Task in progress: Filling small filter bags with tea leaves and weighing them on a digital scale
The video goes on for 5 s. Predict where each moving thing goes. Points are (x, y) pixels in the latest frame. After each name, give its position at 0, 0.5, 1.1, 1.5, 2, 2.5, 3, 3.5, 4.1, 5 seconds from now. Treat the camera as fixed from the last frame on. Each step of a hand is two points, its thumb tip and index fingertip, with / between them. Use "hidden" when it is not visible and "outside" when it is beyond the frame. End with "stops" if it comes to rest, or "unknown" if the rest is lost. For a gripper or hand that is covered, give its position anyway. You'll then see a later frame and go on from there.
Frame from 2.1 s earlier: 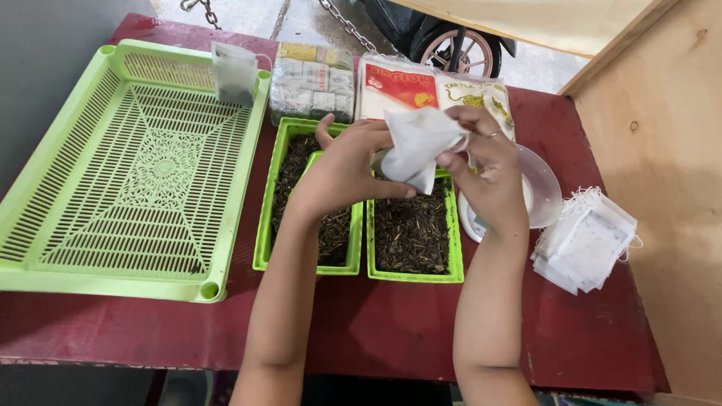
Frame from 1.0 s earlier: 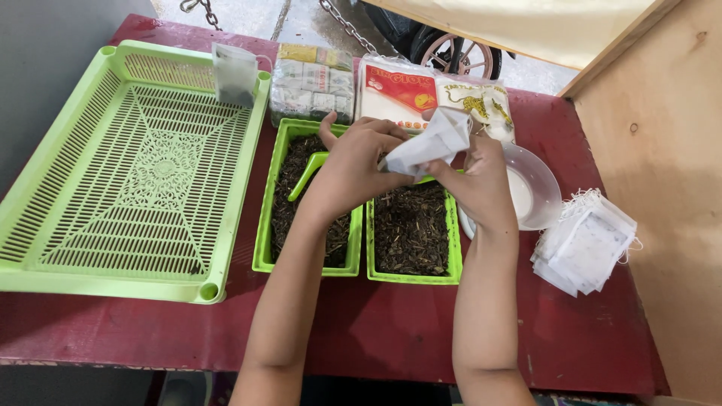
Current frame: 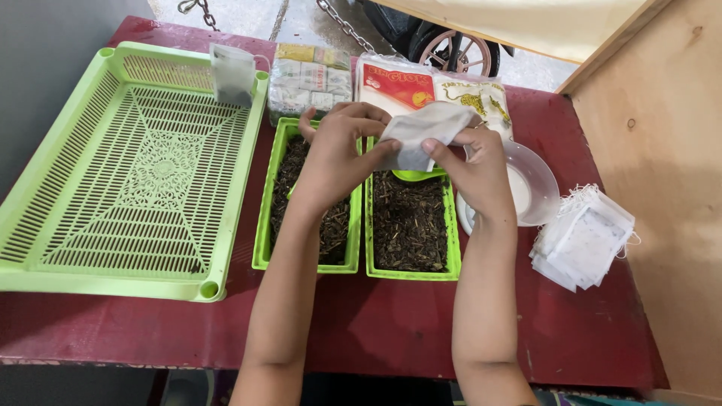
white filter bag with tea leaves: (423, 138) (400, 140) (412, 134) (486, 136) (539, 154) (510, 156) (510, 156) (510, 156) (511, 156) (457, 114)
left hand: (397, 144)/(396, 143) (371, 137)/(369, 136) (387, 135)/(382, 133) (461, 129)/(458, 127) (510, 144)/(513, 146) (478, 145)/(481, 134) (468, 126)/(467, 123) (493, 139)/(489, 128) (496, 144)/(493, 137) (429, 102)/(429, 103)
right hand: (418, 143)/(420, 138) (418, 143)/(427, 148) (434, 141)/(439, 140) (506, 143)/(511, 143) (561, 165)/(562, 164) (542, 173)/(545, 165) (573, 175)/(572, 172) (541, 161)/(550, 151) (531, 154)/(540, 145) (482, 115)/(488, 109)

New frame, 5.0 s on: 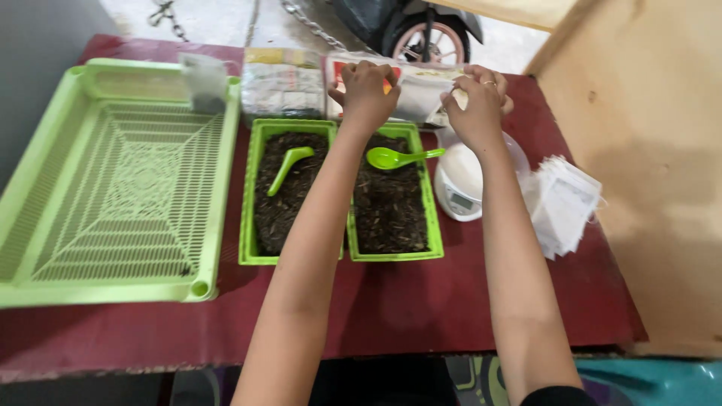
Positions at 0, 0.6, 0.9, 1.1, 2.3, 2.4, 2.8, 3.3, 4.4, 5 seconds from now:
white filter bag with tea leaves: (422, 96) (242, 86) (186, 97) (181, 96) (169, 79) (172, 80) (161, 81) stops
left hand: (395, 87)/(395, 88) (203, 75)/(196, 69) (146, 84)/(142, 81) (135, 78)/(135, 73) (123, 80)/(118, 71) (131, 82)/(130, 79) (203, 94)/(208, 95) (399, 105)/(399, 107) (558, 175)/(564, 170) (557, 174)/(560, 172)
right hand: (445, 95)/(450, 88) (259, 79)/(261, 74) (200, 81)/(198, 79) (196, 93)/(188, 58) (195, 83)/(187, 63) (201, 85)/(197, 73) (260, 104)/(260, 104) (428, 122)/(422, 116) (580, 195)/(601, 187) (582, 189)/(585, 186)

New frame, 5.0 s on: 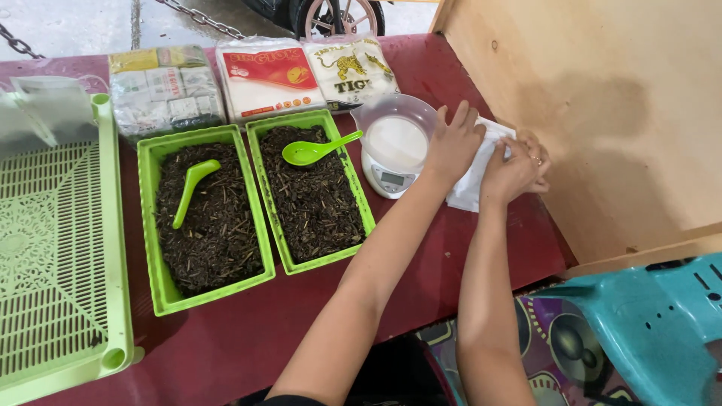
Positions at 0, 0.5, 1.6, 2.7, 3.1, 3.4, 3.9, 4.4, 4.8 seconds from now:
white filter bag: (483, 158) (426, 117) (246, 156) (256, 151) (254, 169) (249, 162) (243, 159) (245, 160) (251, 150)
left hand: (474, 136)/(476, 133) (408, 99)/(408, 88) (201, 157)/(187, 130) (229, 149)/(220, 150) (234, 156)/(228, 154) (202, 153)/(195, 152) (195, 152)/(193, 152) (210, 153)/(206, 154) (255, 183)/(226, 134)
right hand: (500, 146)/(501, 142) (447, 101)/(443, 97) (257, 142)/(260, 137) (270, 133)/(254, 132) (249, 151)/(250, 148) (269, 136)/(272, 131) (272, 140)/(274, 135) (254, 146)/(258, 141) (262, 131)/(262, 125)

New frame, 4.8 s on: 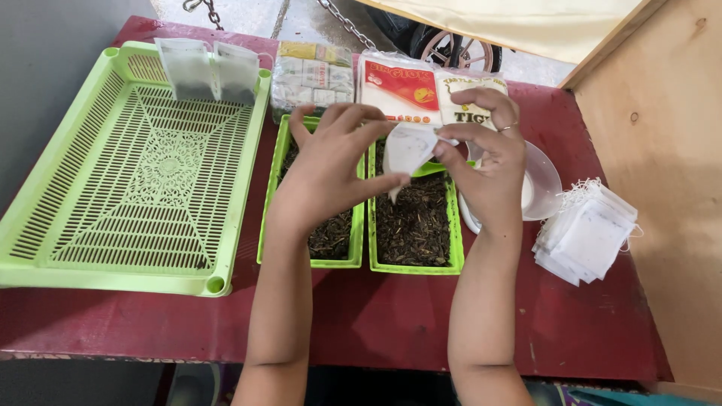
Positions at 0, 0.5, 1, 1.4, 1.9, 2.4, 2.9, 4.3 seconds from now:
white filter bag: (407, 152) (419, 155) (406, 160) (393, 147) (374, 149) (375, 149) (383, 153) (390, 157)
green plastic spoon: (431, 168) (431, 168) (431, 168) (431, 168) (428, 168) (429, 166) (432, 151) (438, 147)
left hand: (406, 181)/(395, 132) (397, 195)/(390, 173) (407, 195)/(406, 145) (372, 174)/(371, 142) (359, 172)/(344, 160) (359, 172)/(348, 158) (369, 177)/(354, 160) (377, 181)/(367, 160)
right hand: (434, 139)/(437, 134) (453, 145)/(459, 141) (430, 155)/(436, 147) (436, 161)/(445, 111) (457, 168)/(458, 164) (453, 172)/(457, 168) (454, 142)/(455, 144) (447, 125)/(454, 133)

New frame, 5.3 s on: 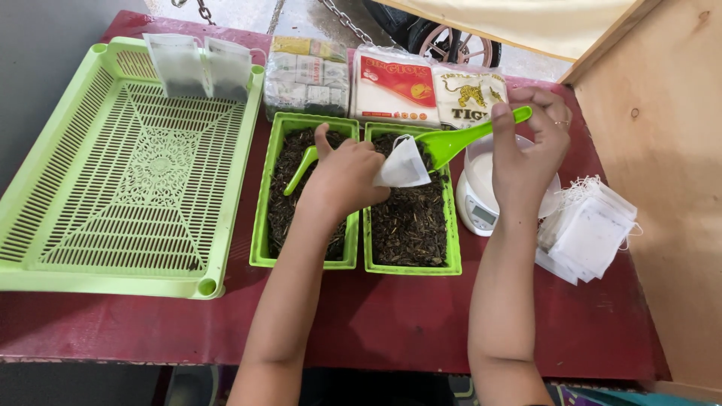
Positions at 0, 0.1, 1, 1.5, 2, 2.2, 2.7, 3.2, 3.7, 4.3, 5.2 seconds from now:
white filter bag: (403, 166) (407, 166) (386, 133) (380, 127) (378, 114) (399, 122) (414, 124) (404, 149) (415, 121) (434, 124) (426, 116)
green plastic spoon: (465, 136) (462, 138) (452, 116) (429, 146) (415, 170) stops
left hand: (387, 191)/(375, 171) (393, 192)/(380, 171) (385, 163)/(366, 149) (375, 161)/(358, 139) (385, 145)/(362, 128) (401, 155)/(382, 138) (399, 158)/(383, 129) (400, 167)/(406, 150) (374, 133)/(379, 130) (412, 174)/(393, 136) (408, 160)/(407, 148)
right hand: (499, 106)/(498, 120) (492, 108)/(495, 120) (531, 115)/(522, 114) (449, 116)/(456, 123) (451, 130)/(455, 115) (410, 145)/(418, 134) (440, 130)/(448, 137) (411, 143)/(417, 146) (455, 122)/(455, 124) (416, 154)/(416, 137) (419, 153)/(425, 144)

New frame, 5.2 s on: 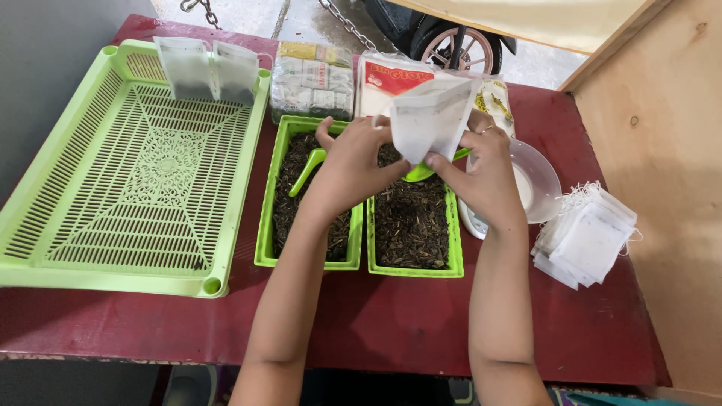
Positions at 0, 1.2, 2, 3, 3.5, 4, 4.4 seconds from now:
white filter bag: (431, 120) (434, 140) (417, 167) (402, 158) (406, 167) stops
left hand: (413, 163)/(411, 150) (409, 167)/(404, 157) (411, 150)/(412, 139) (394, 137)/(394, 138) (397, 155)/(397, 140) (391, 146)/(395, 143) (392, 146)/(395, 143)
right hand: (423, 156)/(429, 147) (438, 146)/(436, 130) (423, 156)/(424, 146) (447, 134)/(417, 132) (413, 155)/(422, 151) (422, 150)/(419, 135) (425, 150)/(428, 148)

